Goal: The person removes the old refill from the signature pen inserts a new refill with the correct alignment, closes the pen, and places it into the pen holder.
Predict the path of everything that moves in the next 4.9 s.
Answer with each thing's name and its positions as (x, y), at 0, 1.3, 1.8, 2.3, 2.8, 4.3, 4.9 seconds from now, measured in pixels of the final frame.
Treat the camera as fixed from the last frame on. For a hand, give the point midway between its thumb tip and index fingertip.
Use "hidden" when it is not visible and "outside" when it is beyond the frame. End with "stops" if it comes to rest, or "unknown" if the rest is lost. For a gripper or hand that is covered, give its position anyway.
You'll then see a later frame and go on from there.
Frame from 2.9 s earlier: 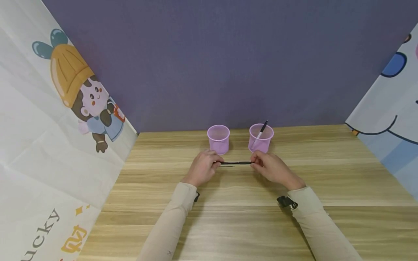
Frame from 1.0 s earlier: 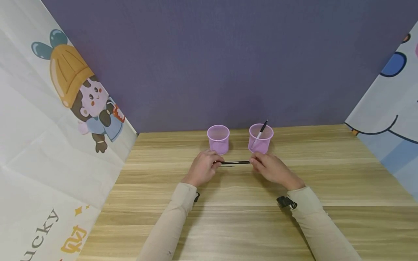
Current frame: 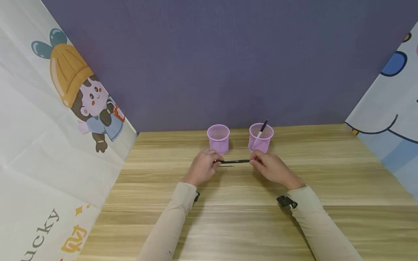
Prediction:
black pen barrel: (228, 162) (229, 163) (229, 163) (230, 162) (232, 161) hidden (262, 132)
left hand: (224, 162) (225, 163) (225, 164) (227, 164) (228, 163) (265, 132) (275, 121)
right hand: (254, 163) (255, 163) (255, 162) (255, 159) (256, 157) (266, 128) (277, 117)

